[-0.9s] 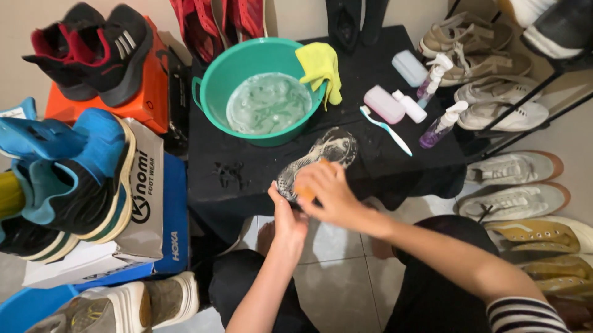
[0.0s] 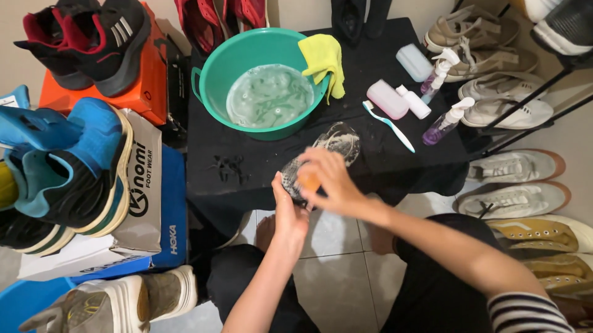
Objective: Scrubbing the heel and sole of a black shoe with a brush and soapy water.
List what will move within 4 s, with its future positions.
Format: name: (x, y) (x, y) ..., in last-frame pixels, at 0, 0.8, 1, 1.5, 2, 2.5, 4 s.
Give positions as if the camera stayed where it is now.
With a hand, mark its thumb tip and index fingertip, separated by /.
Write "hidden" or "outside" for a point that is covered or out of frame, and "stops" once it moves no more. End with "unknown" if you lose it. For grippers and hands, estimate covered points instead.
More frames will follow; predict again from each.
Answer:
soapy black shoe: (321, 159) (320, 160) (316, 167) stops
orange scrub brush: (309, 181) (303, 181) (327, 135) (334, 133) (318, 148) stops
right hand: (300, 195)/(299, 172) (293, 194)/(293, 173) (319, 144)/(324, 127) (324, 144)/(330, 125) (307, 162)/(310, 141) stops

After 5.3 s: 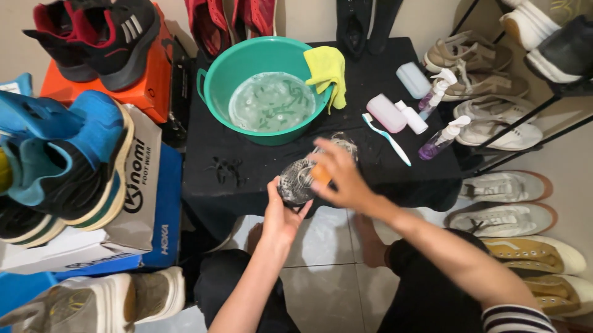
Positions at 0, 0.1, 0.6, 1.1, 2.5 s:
orange scrub brush: (321, 174) (317, 186) (324, 174) (334, 164) (357, 152)
right hand: (312, 185)/(309, 156) (308, 201)/(300, 167) (315, 187)/(312, 158) (324, 175)/(327, 146) (350, 159)/(349, 135)

